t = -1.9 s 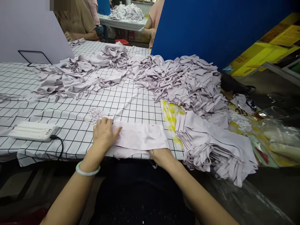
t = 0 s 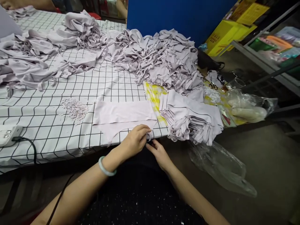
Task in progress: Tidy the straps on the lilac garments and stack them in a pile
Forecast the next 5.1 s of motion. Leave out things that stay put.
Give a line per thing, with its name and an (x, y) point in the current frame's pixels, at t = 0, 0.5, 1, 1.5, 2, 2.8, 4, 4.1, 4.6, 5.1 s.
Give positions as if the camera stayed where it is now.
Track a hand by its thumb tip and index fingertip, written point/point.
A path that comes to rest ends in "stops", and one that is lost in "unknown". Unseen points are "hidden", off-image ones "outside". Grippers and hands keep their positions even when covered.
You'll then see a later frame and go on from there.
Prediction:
left hand: (145, 136)/(152, 131) (152, 138)/(154, 138) (151, 133)/(154, 131) (145, 133)/(142, 134) (139, 128)/(142, 126) (133, 117)/(134, 118) (133, 115)/(134, 117) (133, 115)/(134, 117) (133, 115)/(134, 117) (138, 118)/(141, 108)
right hand: (149, 146)/(147, 143) (186, 164)/(175, 165) (159, 104)/(153, 106) (144, 134)/(144, 141) (145, 131)/(146, 138) (138, 116)/(137, 118) (134, 113)/(135, 116) (135, 112)/(136, 115) (133, 113)/(135, 117) (147, 142)/(149, 138)

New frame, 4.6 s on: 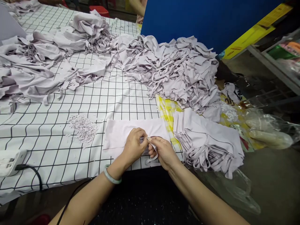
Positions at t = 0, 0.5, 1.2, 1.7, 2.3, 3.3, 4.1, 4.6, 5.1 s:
lilac strappy garment: (135, 134) (137, 137) (137, 135) (139, 143) (132, 146) (132, 152) (136, 139) (135, 138) (134, 139)
left hand: (147, 137)/(148, 140) (151, 139)/(154, 127) (152, 138)/(152, 125) (113, 174)/(127, 173) (124, 178)/(126, 178) (117, 177)/(115, 182) (120, 142)/(122, 146) stops
right hand: (148, 137)/(149, 141) (165, 177)/(165, 166) (177, 183)/(174, 175) (116, 200)/(116, 200) (132, 152)/(130, 145) (118, 182)/(122, 188) (126, 145)/(124, 148) (124, 145)/(123, 149) (123, 145)/(124, 149)

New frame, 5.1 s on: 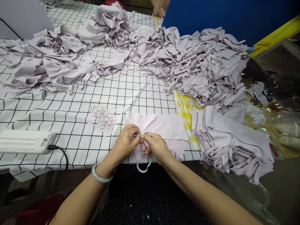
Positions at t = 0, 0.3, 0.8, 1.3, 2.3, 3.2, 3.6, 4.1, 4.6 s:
lilac strappy garment: (156, 130) (156, 130) (152, 129) (172, 148) (233, 130) stops
lilac strappy garment: hidden hidden hidden hidden hidden (170, 60) (152, 127) (155, 141) (171, 165)
left hand: (139, 134)/(140, 138) (139, 135)/(142, 136) (130, 118)/(128, 113) (132, 139)/(133, 136) (219, 110)/(221, 103) (166, 113)/(159, 102) (141, 114)/(143, 108) (153, 122)/(149, 128) (203, 154)/(189, 118)
right hand: (142, 136)/(142, 140) (146, 150)/(144, 161) (181, 123)/(184, 123) (241, 149)/(241, 138) (281, 136)/(281, 128) (163, 53)/(159, 53) (163, 141)/(156, 145) (151, 149)/(153, 142) (181, 158)/(171, 145)

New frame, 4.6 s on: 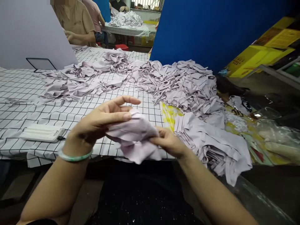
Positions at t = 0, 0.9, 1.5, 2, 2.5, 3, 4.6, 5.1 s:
lilac strappy garment: (136, 136) (138, 145) (137, 151) (133, 163) (147, 176) (140, 177) (141, 134) (146, 134)
left hand: (136, 114)/(140, 104) (133, 132)/(134, 133) (114, 140)/(119, 144) (155, 169)/(163, 156) (140, 144)/(146, 155) (132, 130)/(139, 135) (123, 138)/(127, 134) (129, 136)/(127, 134)
right hand: (148, 138)/(144, 132) (155, 136)/(155, 138) (165, 135)/(165, 138) (154, 172)/(154, 155) (152, 171)/(152, 153) (157, 171)/(150, 174) (171, 135)/(167, 125) (172, 126)/(175, 123)

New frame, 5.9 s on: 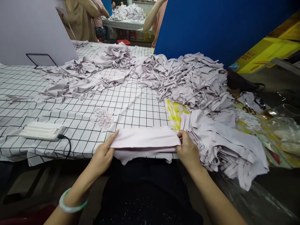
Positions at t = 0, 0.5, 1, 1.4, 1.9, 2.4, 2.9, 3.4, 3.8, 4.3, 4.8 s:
lilac strappy garment: (145, 142) (143, 141) (148, 133) (145, 133) (145, 135) (143, 131) (144, 133) (144, 134) (145, 134) (146, 131) (143, 128)
left hand: (114, 144)/(119, 130) (124, 123)/(120, 114) (133, 135)/(135, 125) (162, 154)/(172, 155) (170, 161)/(171, 162) (163, 141)/(161, 139) (161, 159)/(161, 158) (161, 174)/(163, 180) (168, 171)/(166, 176) (160, 141)/(164, 141) (154, 138)/(158, 136)
right hand: (180, 142)/(177, 136) (166, 127)/(169, 129) (170, 140)/(169, 137) (167, 167)/(163, 167) (196, 151)/(186, 142) (163, 142)/(164, 152) (164, 159)/(164, 169) (169, 183)/(167, 192) (174, 178)/(173, 164) (169, 145)/(168, 148) (160, 134)/(160, 139)

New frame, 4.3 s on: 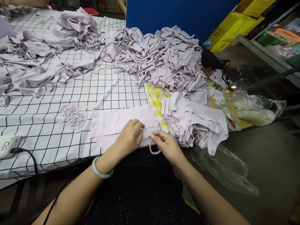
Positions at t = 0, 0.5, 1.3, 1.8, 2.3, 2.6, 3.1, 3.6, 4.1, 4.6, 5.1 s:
lilac strappy garment: (124, 125) (122, 122) (121, 122) (121, 122) (122, 124) (124, 126) (124, 128) (116, 130) (117, 128) (120, 127) (124, 124)
left hand: (141, 132)/(145, 132) (135, 129)/(139, 127) (134, 124)/(138, 125) (134, 124)/(138, 126) (146, 125)/(149, 115) (137, 119)/(140, 112) (98, 156)/(111, 153) (107, 158)/(111, 157) (99, 148)/(105, 149) (107, 143)/(111, 144) (108, 131)/(112, 132)
right hand: (149, 135)/(149, 138) (140, 125)/(141, 129) (135, 124)/(138, 130) (139, 124)/(140, 127) unknown

